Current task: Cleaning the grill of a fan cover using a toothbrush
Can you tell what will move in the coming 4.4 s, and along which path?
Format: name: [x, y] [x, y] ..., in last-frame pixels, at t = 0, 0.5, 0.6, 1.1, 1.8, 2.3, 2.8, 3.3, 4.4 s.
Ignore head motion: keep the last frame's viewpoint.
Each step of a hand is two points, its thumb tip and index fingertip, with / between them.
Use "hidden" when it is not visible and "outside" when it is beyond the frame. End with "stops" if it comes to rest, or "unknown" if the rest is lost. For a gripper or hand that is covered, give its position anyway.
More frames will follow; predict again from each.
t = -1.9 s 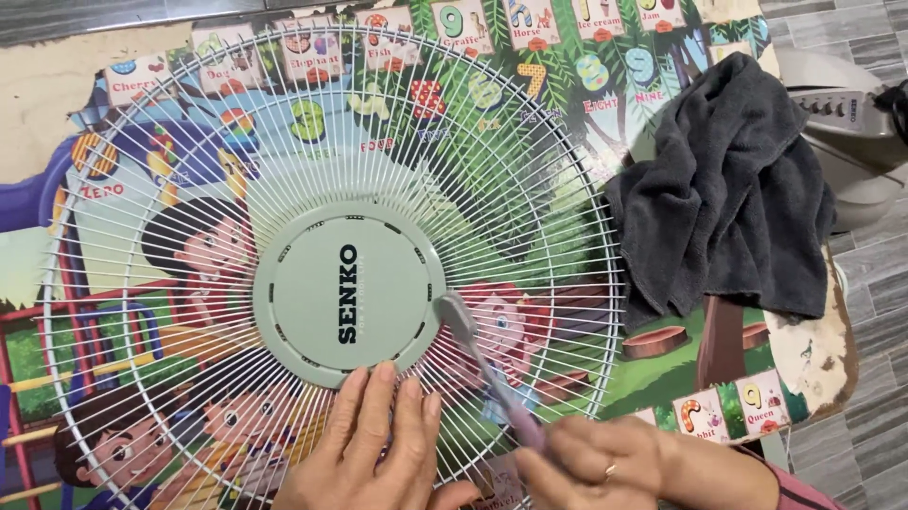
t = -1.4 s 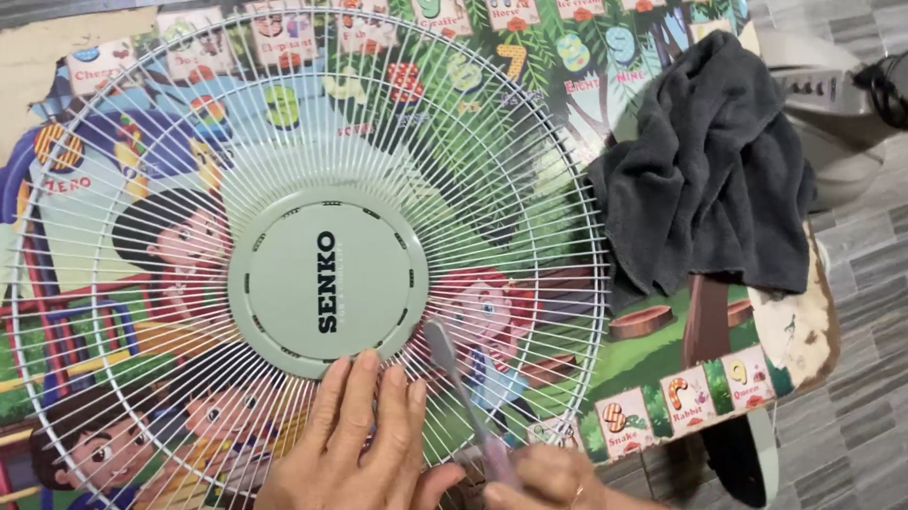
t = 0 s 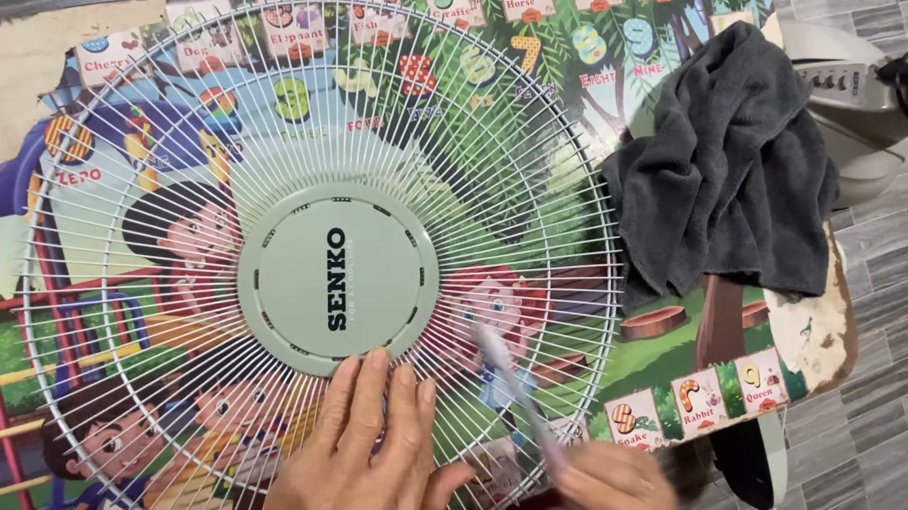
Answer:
pink and grey toothbrush: [541, 436] [541, 420] [541, 416] [634, 397] [498, 397] [527, 379] [576, 378] [622, 351] [619, 155]
left hand: [468, 467]/[431, 391] [468, 468]/[434, 392] [468, 467]/[432, 392] [465, 459]/[428, 391] [460, 458]/[422, 386] [461, 463]/[426, 385] [459, 459]/[427, 381] [458, 460]/[423, 381] [433, 443]/[418, 392]

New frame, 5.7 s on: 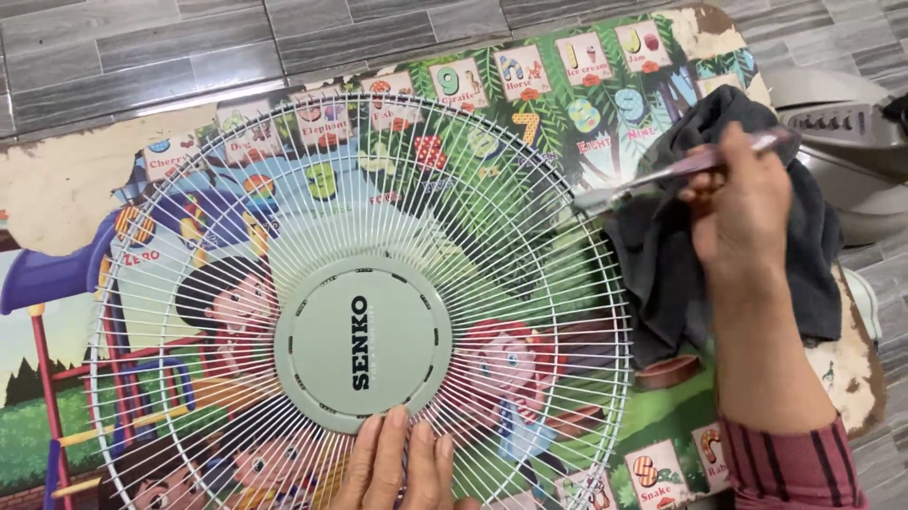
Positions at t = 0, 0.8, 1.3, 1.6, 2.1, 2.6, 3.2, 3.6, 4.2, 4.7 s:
pink and grey toothbrush: [684, 169] [639, 193] [527, 370] [545, 373] [534, 432] [536, 447] [539, 434] [501, 384] [473, 359] [456, 356]
left hand: [469, 496]/[446, 433] [479, 494]/[453, 432] [466, 476]/[454, 432] [447, 459]/[457, 436] [445, 459]/[457, 433] [476, 488]/[457, 435] [470, 484]/[456, 437] [446, 461]/[454, 437] [483, 493]/[449, 439] [482, 496]/[447, 442]
right hand: [713, 134]/[697, 149] [677, 159]/[673, 160] [554, 456]/[553, 412] [554, 466]/[560, 451] [588, 501]/[572, 496] [602, 506]/[584, 506] [586, 488]/[571, 499] [525, 464]/[512, 450] [482, 469]/[478, 420] [461, 466]/[459, 425]

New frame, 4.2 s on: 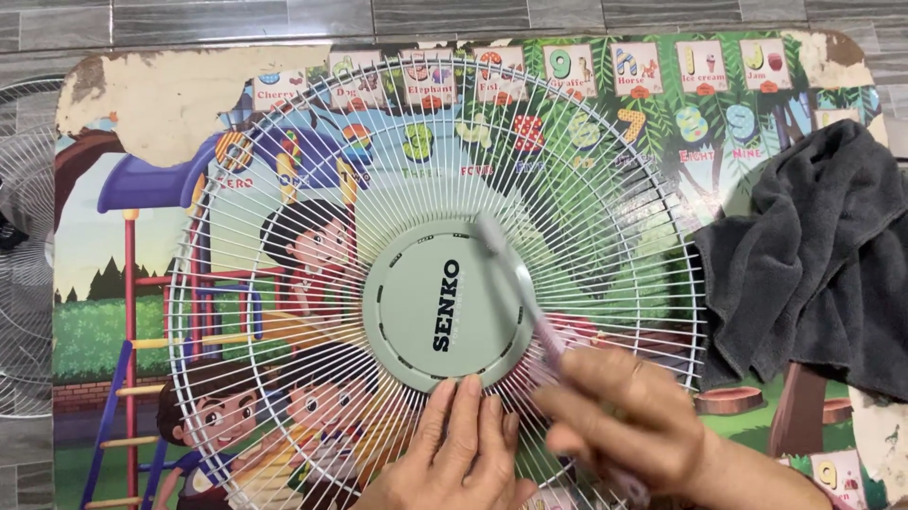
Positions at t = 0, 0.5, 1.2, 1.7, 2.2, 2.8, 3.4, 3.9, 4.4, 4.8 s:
pink and grey toothbrush: [548, 337] [535, 330] [488, 366] [503, 351] [493, 366] [502, 353] [495, 365] [510, 355] [532, 354] [541, 373]
left hand: [531, 469]/[504, 411] [531, 472]/[503, 414] [517, 447]/[512, 409] [523, 461]/[507, 413] [492, 430]/[507, 425] [493, 429]/[506, 420] [522, 467]/[503, 425] [528, 475]/[500, 411] [497, 435]/[507, 434] [498, 436]/[503, 434]
right hand: [544, 443]/[544, 396] [528, 435]/[528, 396] [517, 468]/[510, 418] [513, 438]/[510, 395] [521, 444]/[516, 407] [525, 455]/[517, 416] [526, 437]/[517, 403] [550, 397]/[527, 374] [584, 379]/[555, 381] [587, 386]/[561, 392]

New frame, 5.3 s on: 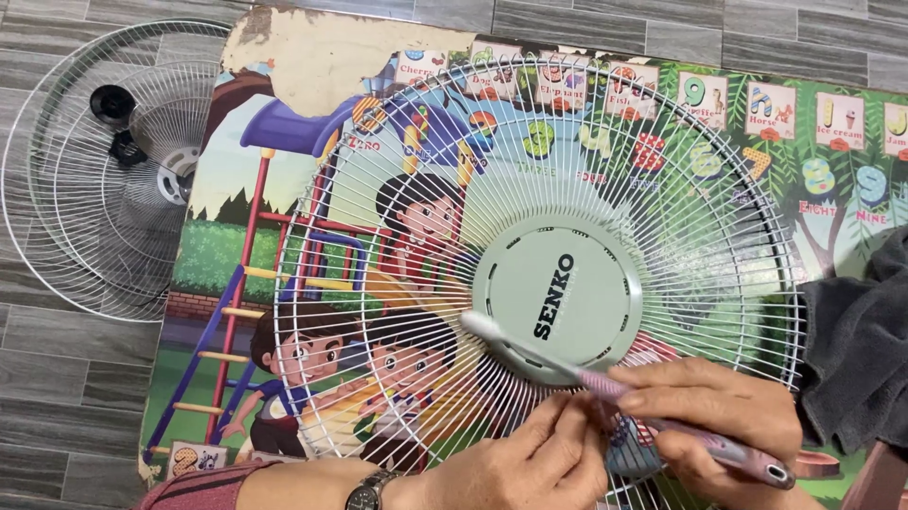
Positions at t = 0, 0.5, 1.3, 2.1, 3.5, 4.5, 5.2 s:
pink and grey toothbrush: [613, 390] [569, 397] [550, 388] [547, 399] [600, 475] [565, 322] [594, 316]
left hand: [577, 433]/[589, 429] [586, 466]/[605, 454] unknown
right hand: [651, 442]/[624, 408] [600, 483]/[574, 427] [582, 457]/[561, 425] [554, 502]/[554, 453] outside [588, 386]/[573, 356] [596, 393]/[588, 360]

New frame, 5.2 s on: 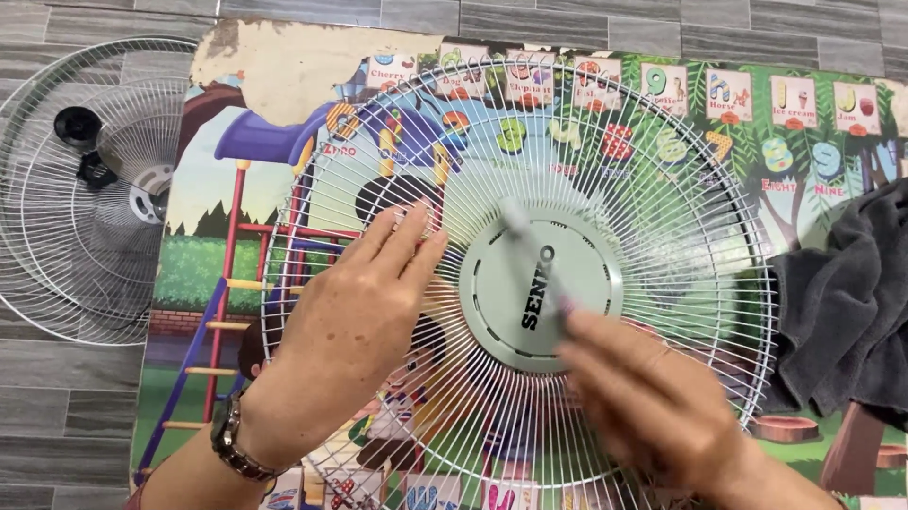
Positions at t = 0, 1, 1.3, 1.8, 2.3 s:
pink and grey toothbrush: [567, 307] [573, 300] [534, 327] [528, 351] [526, 364]
right hand: [575, 381]/[565, 350] [586, 368]/[575, 336] [569, 379]/[553, 350] [552, 409]/[546, 378] [553, 424]/[545, 395]

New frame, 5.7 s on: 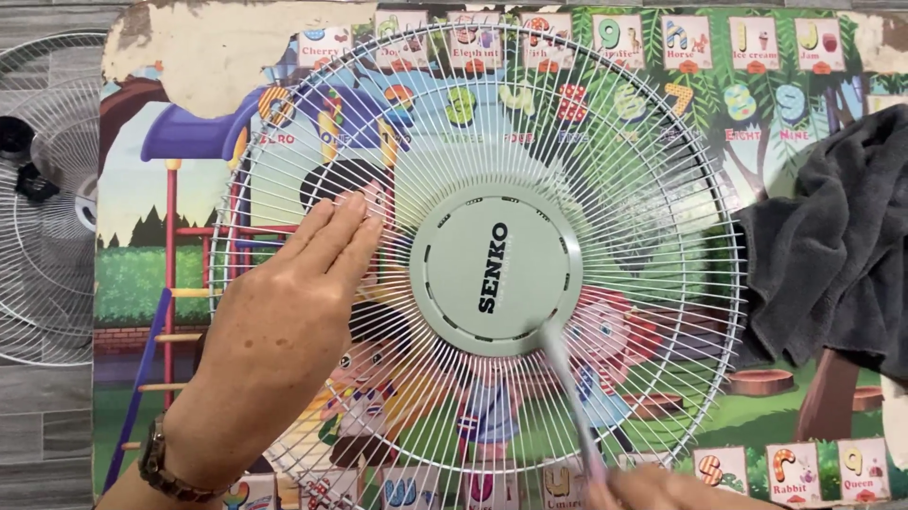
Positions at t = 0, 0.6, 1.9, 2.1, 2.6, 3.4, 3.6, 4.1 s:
pink and grey toothbrush: [589, 446] [627, 422] [618, 360] [655, 337] [672, 293] [620, 338] [660, 286] [596, 343]
left hand: [339, 284]/[378, 212] [328, 291]/[378, 213] [331, 308]/[379, 225] [332, 305]/[380, 225] [333, 311]/[381, 224] [338, 300]/[380, 227] stops
right hand: outside/[618, 505] [619, 480]/[613, 457] [629, 435]/[612, 409] [640, 411]/[637, 390] [645, 386]/[632, 357] [646, 413]/[621, 376] [656, 361]/[639, 345] [623, 417]/[602, 379]

